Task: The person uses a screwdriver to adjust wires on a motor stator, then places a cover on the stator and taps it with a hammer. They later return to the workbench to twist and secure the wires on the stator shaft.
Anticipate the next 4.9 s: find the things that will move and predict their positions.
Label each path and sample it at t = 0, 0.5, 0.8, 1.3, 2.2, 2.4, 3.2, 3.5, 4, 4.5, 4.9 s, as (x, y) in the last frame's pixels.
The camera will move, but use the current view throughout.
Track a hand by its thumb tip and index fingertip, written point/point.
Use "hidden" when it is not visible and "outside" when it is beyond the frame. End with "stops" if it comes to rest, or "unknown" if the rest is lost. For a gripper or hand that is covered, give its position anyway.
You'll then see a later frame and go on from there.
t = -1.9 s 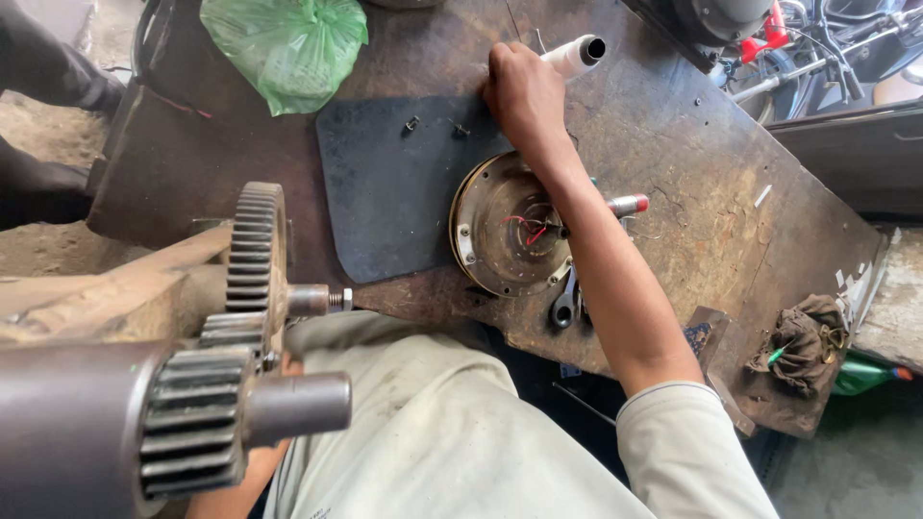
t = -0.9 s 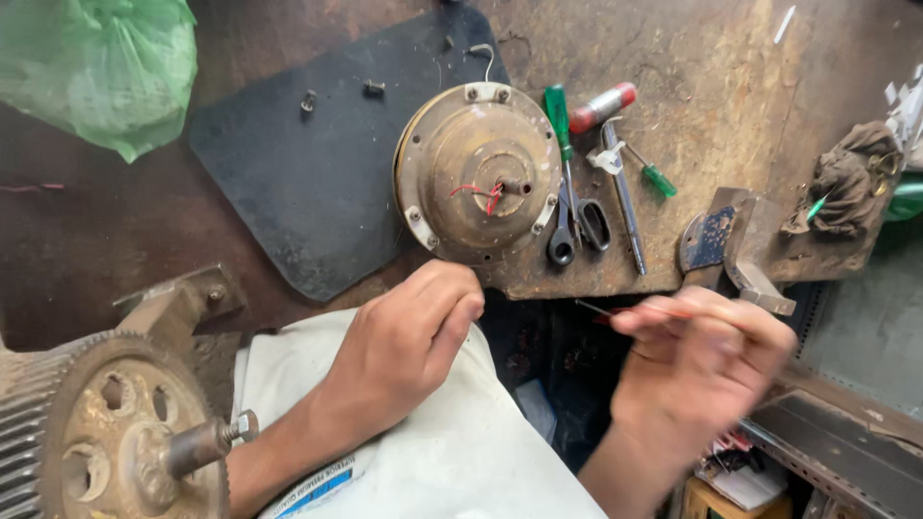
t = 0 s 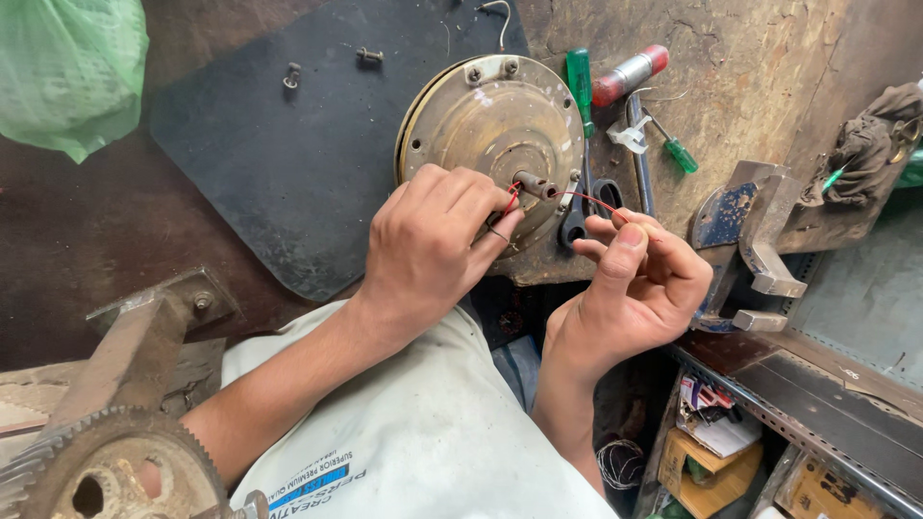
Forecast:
round metal fan motor with shaft and lead wires: (492, 147) (492, 138) (491, 138) (489, 135) (485, 137) (484, 156) (506, 152) (505, 156) (514, 162) (511, 158) (519, 165)
short piece of red wire: (588, 200) (585, 191) (575, 191) (558, 181) stops
left hand: (514, 221)/(502, 207) (519, 220)/(518, 169) (524, 225)/(515, 172) (507, 225)/(508, 175) (503, 223)/(500, 186) (475, 246)/(479, 188) (507, 245)/(514, 225) (504, 243)/(514, 217) (501, 258)/(505, 237) (483, 242)/(482, 209) (507, 246)/(511, 227)
right hand: (635, 231)/(653, 233) (623, 227)/(645, 232) (604, 222)/(618, 233) (575, 178)/(594, 189) (589, 160)/(581, 160) (584, 229)/(588, 214) (523, 239)/(525, 221) (511, 238)/(520, 219) (490, 253)/(503, 227) (504, 233)/(504, 221) (538, 236)/(531, 216)

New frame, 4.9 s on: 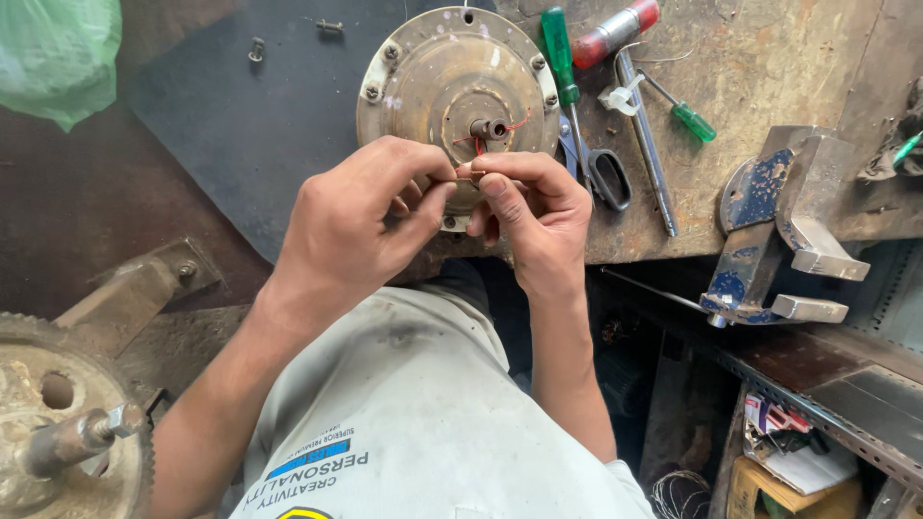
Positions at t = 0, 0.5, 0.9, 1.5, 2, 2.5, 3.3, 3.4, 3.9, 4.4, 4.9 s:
round metal fan motor with shaft and lead wires: (459, 107) (466, 95) (466, 99) (458, 91) (459, 95) (458, 88) (470, 103) (468, 104) (470, 107) (473, 100) (468, 91)
left hand: (445, 190)/(442, 165) (448, 193)/(500, 164) (451, 184)/(459, 160) (425, 181)/(452, 142) (448, 176)/(439, 214) (450, 184)/(448, 159) (483, 194)/(490, 207) (487, 200)/(494, 212) (495, 207)/(496, 207) (507, 202)/(502, 179) (495, 210)/(524, 182)
right hand: (492, 187)/(485, 168) (491, 185)/(483, 166) (470, 192)/(472, 171) (470, 175)/(473, 159) (472, 189)/(474, 172) (474, 192)/(482, 172) (508, 228)/(522, 207) (509, 231)/(510, 216) (504, 237)/(520, 216) (508, 225)/(531, 213) (522, 222)/(544, 215)

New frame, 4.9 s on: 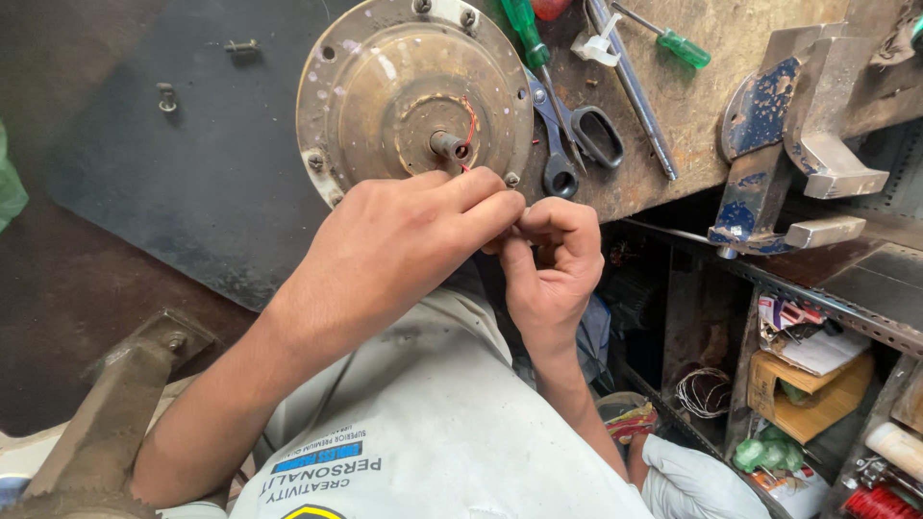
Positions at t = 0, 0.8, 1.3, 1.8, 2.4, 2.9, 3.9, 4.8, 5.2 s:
round metal fan motor with shaft and lead wires: (415, 107) (408, 103) (406, 99) (412, 102) (409, 99) (407, 99) (410, 103) (413, 110) (411, 127)
left hand: (474, 242)/(500, 208) (483, 221)/(478, 200) (484, 218)/(490, 196) (493, 223)/(501, 197) (494, 222)/(504, 193) (484, 225)/(505, 189) (484, 227)/(504, 191) (477, 227)/(482, 197) (447, 199)/(422, 182)
right hand: (507, 228)/(529, 218) (507, 214)/(516, 220) (499, 217)/(508, 221) (540, 215)/(510, 216) (509, 213)/(520, 203) (511, 213)/(525, 205) (516, 210)/(508, 205) (514, 207)/(503, 210) (537, 201)/(539, 182)

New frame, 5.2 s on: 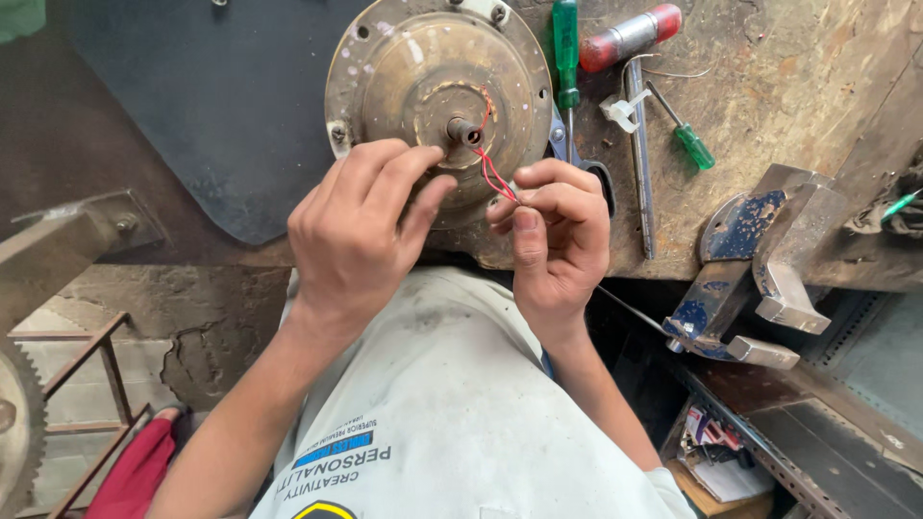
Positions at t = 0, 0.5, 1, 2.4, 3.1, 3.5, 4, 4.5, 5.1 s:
round metal fan motor with shaft and lead wires: (438, 101) (433, 111) (431, 107) (423, 63) (428, 71) (429, 71) (421, 61) (424, 62) (433, 78)
small green-handled screwdriver: (688, 138) (688, 138) (688, 138) (493, 229) (477, 220) (473, 210) (460, 225) (583, 228) (544, 173)
left hand: (445, 180)/(429, 153) (442, 166)/(428, 167) (434, 175)/(422, 164) (419, 139)/(408, 117) (419, 143)/(410, 126) (420, 144)/(409, 127) (421, 136)/(408, 123) (421, 139)/(414, 124) (416, 140)/(407, 128)
right hand: (526, 212)/(533, 197) (521, 190)/(535, 178) (586, 158)/(577, 140) (497, 248)/(489, 179) (478, 250)/(474, 185) (480, 246)/(472, 183) (465, 229)/(462, 191) (572, 228)/(585, 199) (424, 199)/(406, 194)

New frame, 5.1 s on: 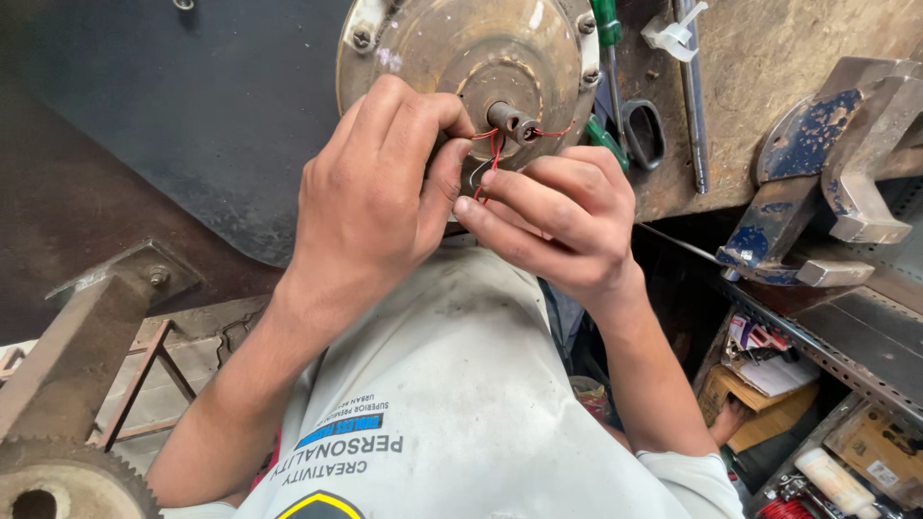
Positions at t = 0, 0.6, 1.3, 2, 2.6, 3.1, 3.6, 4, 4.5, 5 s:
round metal fan motor with shaft and lead wires: (470, 65) (475, 93) (473, 93) (475, 87) (473, 80) (472, 79) (480, 70) (483, 65) (482, 59) (484, 58)
left hand: (460, 142)/(450, 134) (466, 150)/(449, 143) (467, 159)/(449, 152) (453, 143)/(463, 103) (455, 152)/(460, 134) (469, 156)/(473, 136) (476, 148)/(478, 128) (469, 158)/(497, 122) (487, 145)/(495, 119) (482, 135)/(496, 104)
right hand: (476, 204)/(463, 211) (511, 179)/(527, 169) (485, 160)/(506, 156) (493, 153)/(505, 142) (486, 154)/(502, 141) (489, 159)/(505, 146) (494, 155)/(513, 143) (500, 152)/(524, 141) (511, 149)/(528, 140) (508, 146)/(526, 124)

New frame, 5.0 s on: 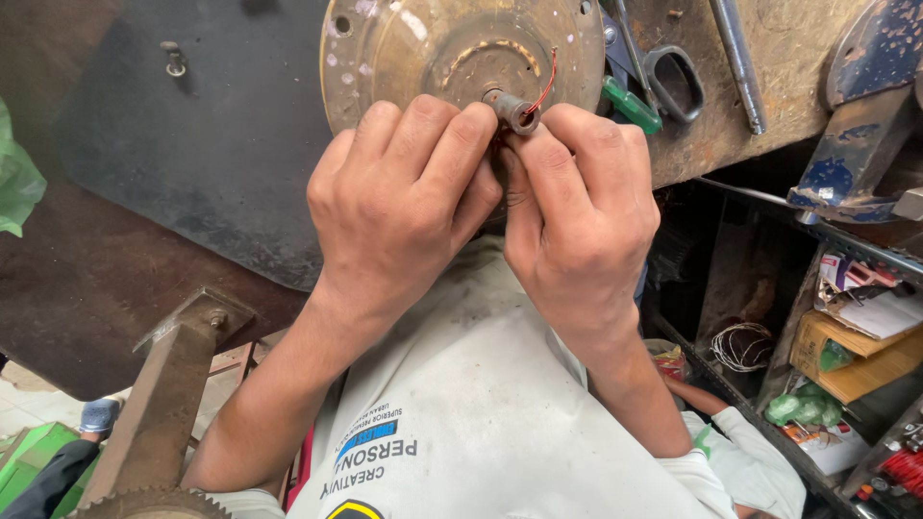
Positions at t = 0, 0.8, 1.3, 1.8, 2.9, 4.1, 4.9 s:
left hand: (478, 142)/(484, 109) (480, 167)/(477, 133) (481, 168)/(464, 154) (467, 157)/(452, 144) (459, 170)/(444, 154) (474, 215)/(467, 153) (481, 182)/(458, 148)
right hand: (509, 146)/(520, 123) (511, 152)/(526, 134) (497, 164)/(518, 136) (487, 151)/(489, 130) (469, 142)/(485, 124) (495, 192)/(495, 153) (488, 166)/(495, 135)

